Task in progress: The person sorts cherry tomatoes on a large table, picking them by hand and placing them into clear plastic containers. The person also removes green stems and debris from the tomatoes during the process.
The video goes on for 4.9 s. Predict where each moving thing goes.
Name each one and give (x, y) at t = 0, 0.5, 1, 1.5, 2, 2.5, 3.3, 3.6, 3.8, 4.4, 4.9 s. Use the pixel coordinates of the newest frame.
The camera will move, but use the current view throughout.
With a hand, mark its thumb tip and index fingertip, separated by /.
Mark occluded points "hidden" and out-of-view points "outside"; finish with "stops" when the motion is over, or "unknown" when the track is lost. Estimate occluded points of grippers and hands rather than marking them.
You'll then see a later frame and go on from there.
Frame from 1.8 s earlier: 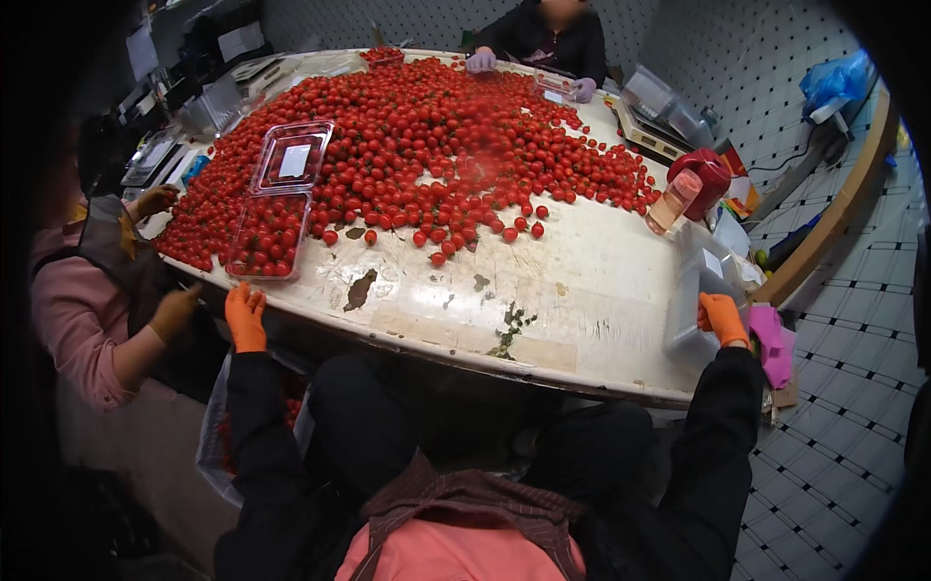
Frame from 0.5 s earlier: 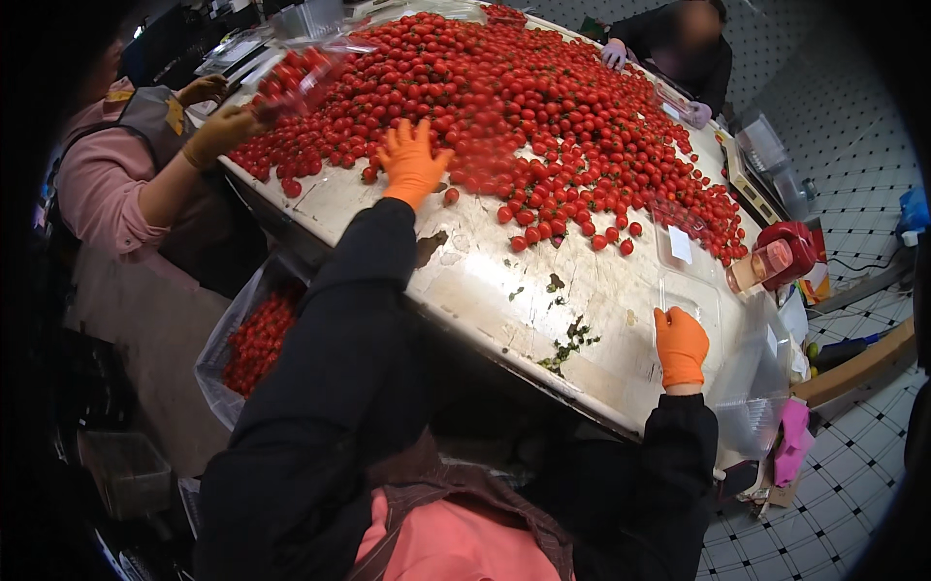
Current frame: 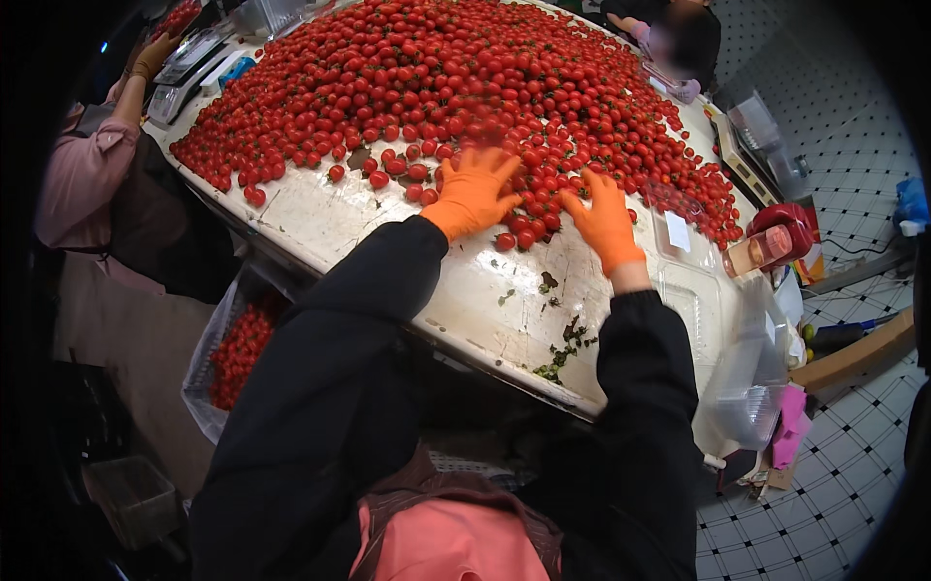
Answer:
handful of cherry tomatoes: hidden hidden hidden hidden hidden (496, 307) (496, 307) (496, 307) (503, 315) (523, 319) (528, 319)
left hand: (519, 202)/(518, 161) (464, 163)/(452, 128) (497, 279)/(503, 230) (421, 206)/(397, 170) (554, 346)/(572, 294) (509, 223)/(513, 190) (551, 247)/(550, 234) (471, 167)/(475, 156) (280, 255)/(280, 249) (487, 291)/(491, 273) (500, 277)/(499, 255)
right hand: (563, 195)/(582, 170) (466, 168)/(492, 144) (512, 310)/(527, 261) (604, 308)/(626, 281) (571, 294)/(588, 261) (509, 338)/(522, 294) (514, 338)/(520, 299) (509, 336)/(518, 297) (530, 329)/(533, 292) (577, 311)/(583, 287) (594, 308)/(600, 286)

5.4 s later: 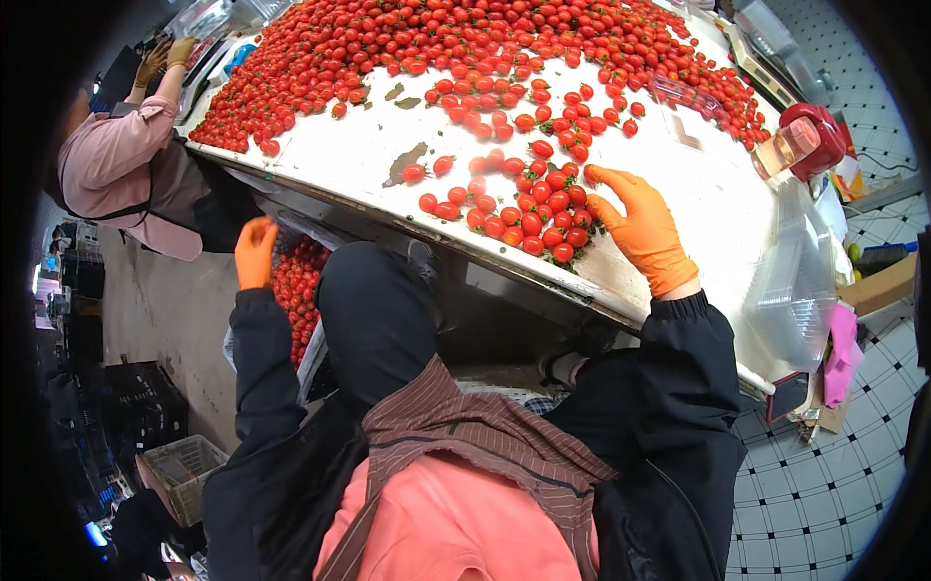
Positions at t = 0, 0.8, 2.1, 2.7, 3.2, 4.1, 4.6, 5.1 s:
handful of cherry tomatoes: (535, 208) (536, 206) (609, 138) (698, 220) (716, 218) stops
handful of cherry tomatoes: hidden hidden hidden (577, 156) (541, 163) (529, 181) stops
left hand: (273, 227)/(266, 217) (513, 246)/(531, 177) (602, 159)/(623, 121) (604, 125)/(600, 87) (498, 148)/(487, 104) (477, 208)/(495, 140) (478, 206)/(490, 141) (457, 203)/(464, 140)
right hand: (592, 198)/(595, 172) (550, 257)/(567, 197) (599, 161)/(608, 113) (710, 164)/(739, 143) (559, 164)/(585, 129) (576, 197)/(572, 154) (546, 172)/(548, 161) (576, 134)/(567, 148)

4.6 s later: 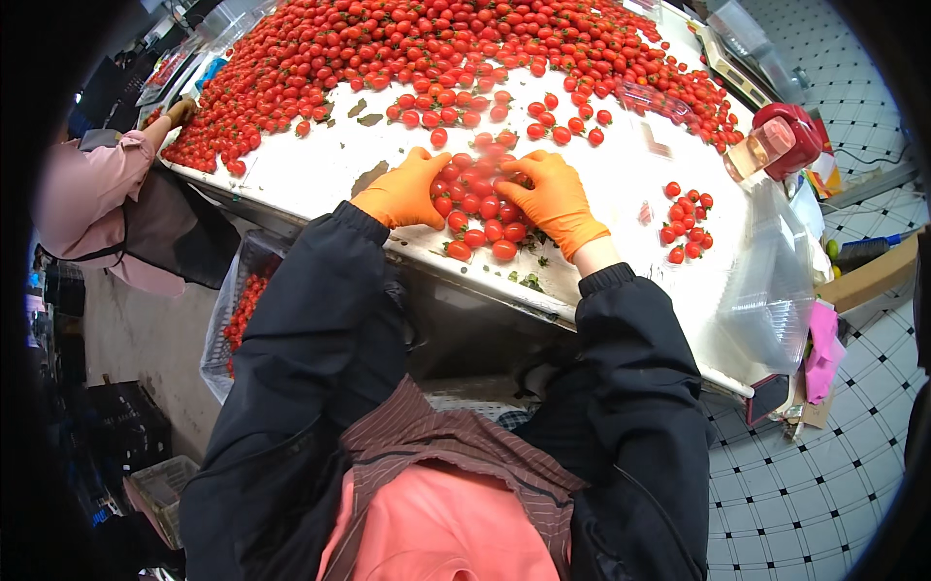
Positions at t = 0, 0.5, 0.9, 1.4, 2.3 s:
handful of cherry tomatoes: (477, 193) (478, 199) (487, 190) (491, 176) (698, 214)
left hand: (438, 224)/(449, 156) (417, 221)/(423, 156) (449, 223)/(457, 147) (490, 210)/(507, 143) (719, 193)/(702, 161)
right hand: (507, 186)/(509, 174) (533, 147)/(526, 161) (531, 208)/(531, 163) (496, 199)/(492, 144) (697, 203)/(699, 178)

